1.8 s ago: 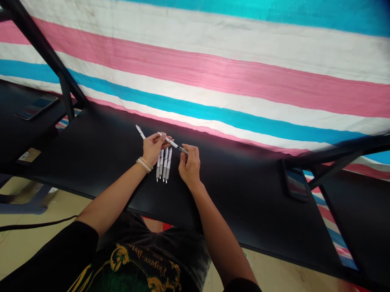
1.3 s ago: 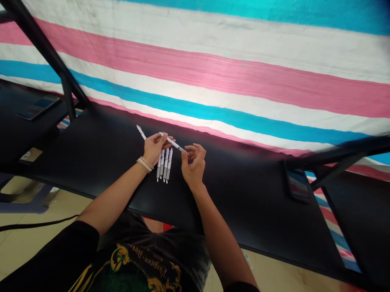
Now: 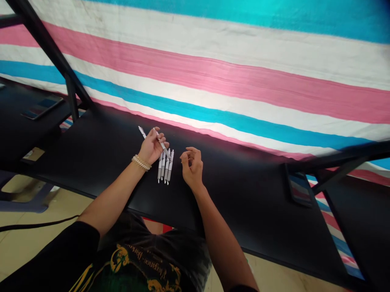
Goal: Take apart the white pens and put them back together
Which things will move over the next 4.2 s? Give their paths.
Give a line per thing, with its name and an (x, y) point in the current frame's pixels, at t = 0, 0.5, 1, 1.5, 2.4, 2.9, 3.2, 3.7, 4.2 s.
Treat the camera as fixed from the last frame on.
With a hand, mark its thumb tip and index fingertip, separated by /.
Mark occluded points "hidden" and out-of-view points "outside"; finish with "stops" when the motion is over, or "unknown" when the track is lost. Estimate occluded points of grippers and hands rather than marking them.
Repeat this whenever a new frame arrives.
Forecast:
white pen with grey grip: (161, 144) (152, 148) (142, 140) (134, 142) (141, 132) stops
white pen with grey grip: (171, 165) (171, 165) (171, 165) (171, 165) (171, 165) (173, 163) (179, 151) (172, 148) (174, 148)
left hand: (157, 127)/(159, 130) (143, 126)/(149, 131) (128, 120)/(134, 131) (121, 124)/(124, 130) (150, 139)/(148, 132) (147, 133)/(148, 130) (165, 139)/(166, 136) stops
right hand: (184, 154)/(187, 149) (184, 154)/(184, 152) (183, 154)/(184, 153) (182, 156)/(181, 156) (173, 164)/(173, 162) (174, 171)/(173, 170) (181, 159)/(182, 157) (182, 154)/(177, 156) (180, 154)/(180, 150)

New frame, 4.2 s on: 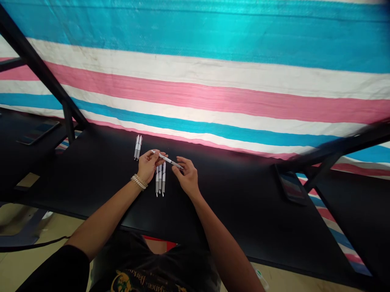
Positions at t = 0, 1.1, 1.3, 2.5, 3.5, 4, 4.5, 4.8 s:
white pen with grey grip: (168, 161) (155, 152) (164, 158) (166, 159) (154, 160) (140, 161) (129, 143) (135, 145)
left hand: (159, 151)/(159, 152) (150, 147)/(150, 150) (158, 150)/(158, 152) (158, 150)/(158, 152) (150, 144)/(153, 148) (133, 140)/(139, 148) (132, 142)/(130, 141) (142, 148)/(133, 142)
right hand: (175, 166)/(174, 162) (190, 163)/(183, 158) (181, 166)/(175, 161) (176, 166)/(175, 163) (175, 167)/(171, 168) (177, 164)/(175, 168) (171, 169)/(171, 174) (171, 169)/(171, 174)

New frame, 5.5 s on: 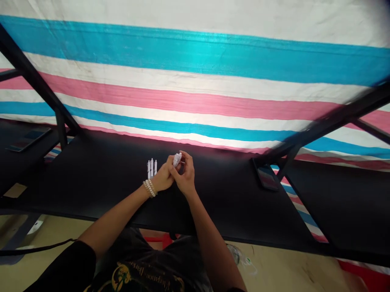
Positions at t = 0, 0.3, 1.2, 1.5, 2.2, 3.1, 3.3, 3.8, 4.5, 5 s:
white pen with grey grip: (177, 160) (182, 174) (175, 166) (174, 166) (174, 161) (174, 161) hidden hidden hidden hidden
white pen with grey grip: (179, 158) (184, 171) (178, 163) (176, 164) (175, 161) stops
white pen with grey grip: (175, 161) (182, 177) (173, 168) (173, 168) (173, 163) (173, 163) hidden hidden hidden hidden
white pen with grey grip: (155, 167) (155, 167) (155, 167) (155, 167) (155, 171) (161, 156) stops
left hand: (181, 170)/(181, 161) (179, 178)/(184, 175) (155, 159)/(158, 158) (156, 159)/(159, 159) (156, 152)/(156, 156) (154, 149)/(156, 150) stops
right hand: (170, 166)/(179, 152) (175, 169)/(173, 164) (174, 168)/(185, 163) (176, 168)/(184, 160) (157, 182)/(156, 183) (170, 164)/(166, 162) stops

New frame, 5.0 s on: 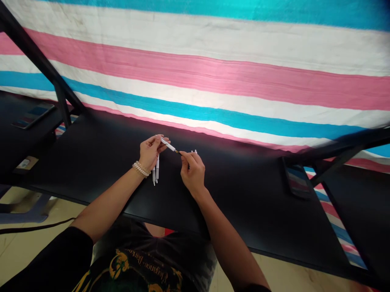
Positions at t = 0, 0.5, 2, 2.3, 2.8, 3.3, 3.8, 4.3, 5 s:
white pen with grey grip: (170, 146) (171, 147) (173, 149) (173, 150) (172, 149) (172, 149) (172, 149) (154, 153) (154, 156)
left hand: (161, 135)/(164, 136) (163, 136)/(165, 138) (165, 138)/(165, 137) (166, 139)/(167, 137) (166, 139)/(164, 131) (164, 137)/(165, 136) (164, 137)/(165, 136) (149, 129)/(159, 137) (149, 132)/(155, 136)
right hand: (184, 157)/(179, 152) (185, 158)/(181, 151) (182, 158)/(186, 149) (182, 157)/(183, 151) (180, 159)/(179, 155) (179, 158)/(180, 152) (179, 158)/(177, 153) (178, 157)/(178, 154) (178, 158)/(177, 157)

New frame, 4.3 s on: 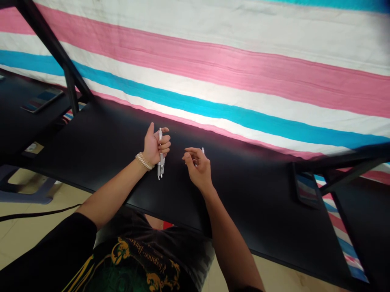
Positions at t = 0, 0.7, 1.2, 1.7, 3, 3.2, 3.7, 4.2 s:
white pen with grey grip: (161, 147) (161, 150) (175, 150) (196, 156) (196, 156) hidden hidden hidden
white pen with grey grip: (163, 166) (163, 166) (163, 166) (163, 166) (177, 145) (180, 147) stops
left hand: (158, 122)/(167, 131) (157, 126)/(163, 130) (172, 128)/(181, 140) (157, 122)/(165, 126) (174, 132)/(173, 132) stops
right hand: (185, 153)/(185, 150) (185, 154)/(185, 153) (173, 165)/(170, 161) (173, 167)/(169, 162) (183, 155)/(177, 154) (182, 154)/(183, 146) (181, 155)/(182, 150) (181, 155)/(184, 149)

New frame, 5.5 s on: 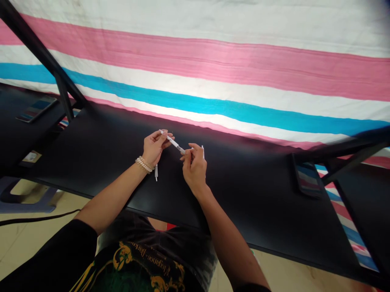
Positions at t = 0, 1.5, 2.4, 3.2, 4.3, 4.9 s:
white pen with grey grip: (174, 143) (175, 143) (175, 143) (175, 144) (176, 145) (160, 153)
left hand: (168, 131)/(167, 131) (166, 131)/(166, 130) (166, 130)/(166, 131) (168, 131)/(169, 132) (169, 131)/(168, 132) (157, 128)/(160, 135)

